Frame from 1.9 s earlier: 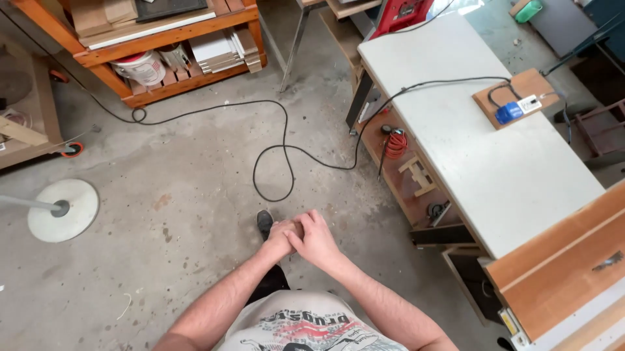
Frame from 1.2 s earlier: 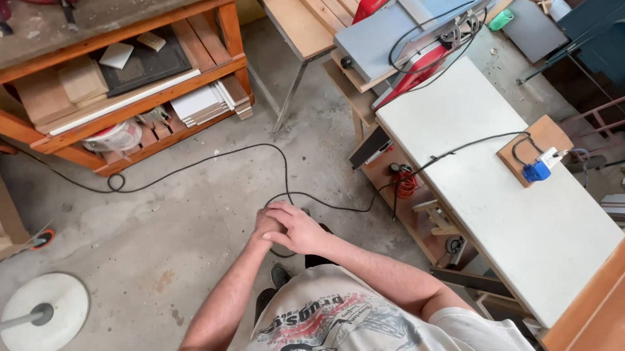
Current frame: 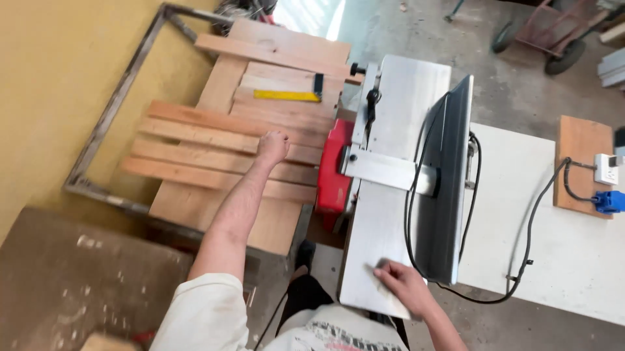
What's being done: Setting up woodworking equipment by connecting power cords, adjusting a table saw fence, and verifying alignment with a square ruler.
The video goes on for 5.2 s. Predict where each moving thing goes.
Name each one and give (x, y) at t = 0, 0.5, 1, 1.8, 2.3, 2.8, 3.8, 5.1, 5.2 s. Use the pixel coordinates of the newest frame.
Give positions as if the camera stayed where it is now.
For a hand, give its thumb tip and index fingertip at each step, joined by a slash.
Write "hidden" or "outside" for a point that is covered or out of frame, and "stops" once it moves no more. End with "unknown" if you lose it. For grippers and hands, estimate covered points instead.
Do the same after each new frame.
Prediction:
yellow try square with black handle: (291, 96) (288, 98) (274, 103) outside outside outside outside outside outside
left hand: (287, 138)/(287, 140) (308, 103)/(310, 96) (302, 101)/(301, 90) outside outside outside outside outside outside
right hand: (375, 268)/(389, 282) (386, 278)/(389, 287) (380, 275)/(383, 280) outside outside outside outside outside outside

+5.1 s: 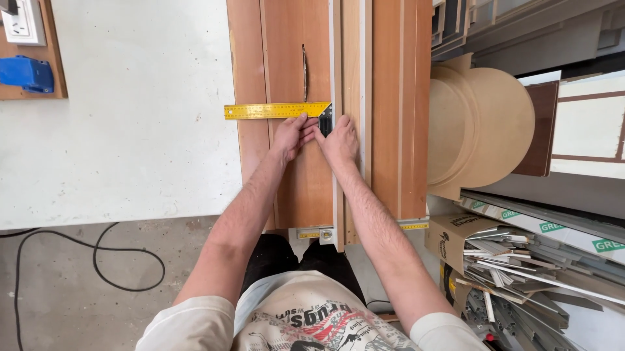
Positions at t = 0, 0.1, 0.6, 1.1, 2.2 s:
yellow try square with black handle: (283, 110) (283, 110) (268, 118) (262, 108) (262, 108)
wooden table saw fence: (351, 107) (351, 107) (351, 130) (344, 108) (341, 96)
left hand: (306, 111)/(311, 117) (305, 111)/(310, 116) (290, 127)/(293, 138) (300, 239)/(304, 239) (325, 246)/(327, 242)
right hand: (314, 130)/(340, 123) (314, 129)/(340, 122) (359, 156)/(370, 151) (357, 166)/(364, 168) (367, 45)/(374, 50)

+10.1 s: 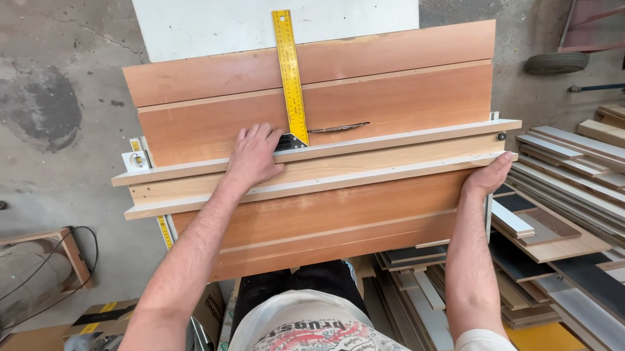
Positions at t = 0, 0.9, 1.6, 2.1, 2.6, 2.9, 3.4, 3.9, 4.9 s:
right hand: (511, 154)/(508, 151) (475, 165)/(507, 150) (467, 164)/(507, 153) (467, 160)/(509, 151) (469, 160)/(510, 152) (469, 161)/(511, 153) (472, 163)/(501, 152) (471, 164)/(499, 152) (492, 136)/(497, 140)

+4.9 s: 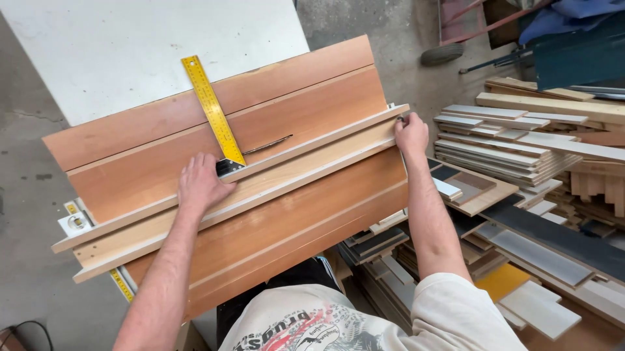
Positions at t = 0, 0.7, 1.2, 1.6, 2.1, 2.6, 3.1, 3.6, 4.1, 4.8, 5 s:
yellow try square with black handle: (216, 117) (213, 124) (211, 125) (213, 125) (209, 123) (203, 121) (210, 128) (98, 138) outside outside outside
left hand: (233, 186)/(216, 163) (239, 185)/(217, 164) (236, 183)/(218, 164) (237, 184)/(218, 164) (237, 183)/(218, 163) (238, 183)/(218, 165) (237, 182)/(218, 164) (189, 168)/(163, 160) (4, 249)/outside outside outside
right hand: (399, 122)/(404, 124) (400, 117)/(405, 122) (401, 119)/(407, 119) (401, 118)/(407, 120) (401, 118)/(409, 120) (400, 116)/(407, 122) (401, 115)/(405, 120) (355, 140)/(360, 134) (213, 269)/(234, 250) outside outside

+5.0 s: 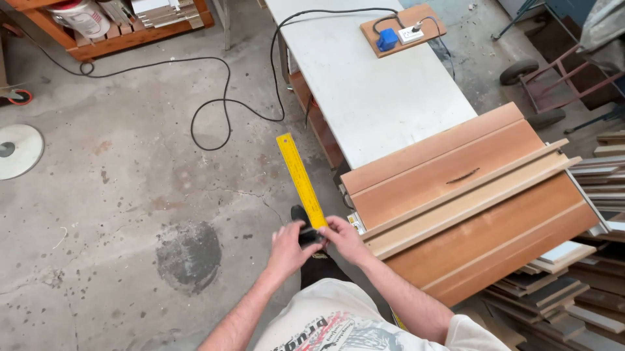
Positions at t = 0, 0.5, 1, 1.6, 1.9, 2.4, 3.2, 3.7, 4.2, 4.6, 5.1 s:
yellow try square with black handle: (305, 188) (337, 53) (311, 4) hidden hidden hidden hidden hidden hidden hidden hidden
left hand: (318, 247)/(305, 224) (250, 151)/(244, 150) (201, 99)/(200, 113) outside outside outside outside outside outside outside outside
right hand: (319, 228)/(317, 225) (343, 91)/(344, 92) (211, 72)/(209, 86) outside outside outside outside outside outside outside outside

